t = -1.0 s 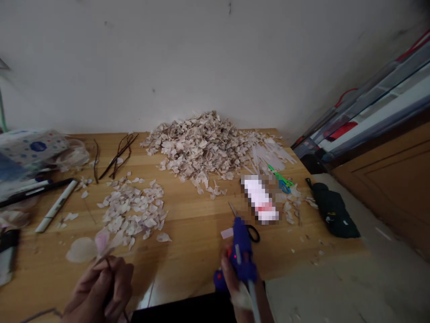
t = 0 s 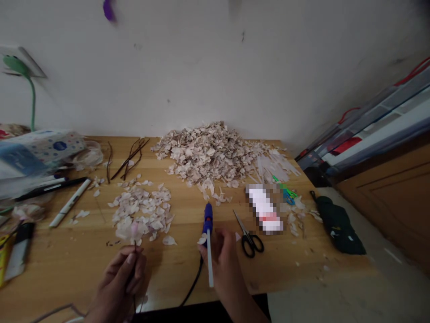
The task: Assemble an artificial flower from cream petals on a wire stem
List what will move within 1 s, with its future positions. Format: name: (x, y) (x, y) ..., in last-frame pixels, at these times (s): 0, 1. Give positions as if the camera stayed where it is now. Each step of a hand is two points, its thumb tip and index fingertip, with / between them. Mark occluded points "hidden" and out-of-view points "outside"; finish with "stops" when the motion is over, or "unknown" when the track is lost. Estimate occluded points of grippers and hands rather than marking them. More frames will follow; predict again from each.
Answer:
cream petal flower with pink center on wire stem: (134, 232) (125, 239)
left hand: (137, 251)/(140, 251) (130, 257)/(135, 259)
right hand: (206, 246)/(213, 234) (162, 226)/(160, 216)

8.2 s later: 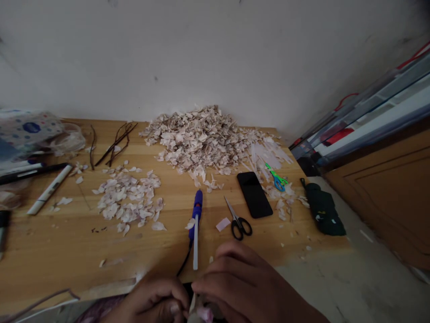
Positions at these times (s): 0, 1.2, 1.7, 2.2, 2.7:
cream petal flower with pink center on wire stem: (204, 313) (206, 306) (206, 305) stops
right hand: (205, 298)/(191, 290) (202, 293)/(192, 290) (204, 292)/(192, 292) stops

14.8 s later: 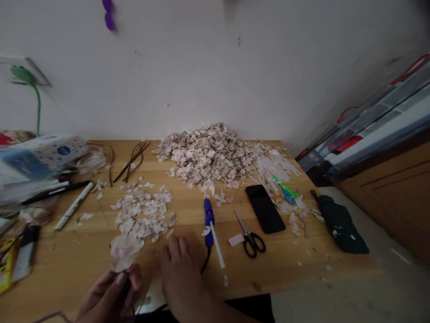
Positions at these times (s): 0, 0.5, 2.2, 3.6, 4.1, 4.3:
cream petal flower with pink center on wire stem: (124, 251) (133, 239) (130, 238) hidden (169, 259) hidden
left hand: (132, 267)/(132, 277) (142, 263)/(136, 261) (135, 259)/(133, 259) unknown
right hand: (165, 253)/(162, 241) (155, 222)/(155, 222) (168, 219)/(166, 219) unknown

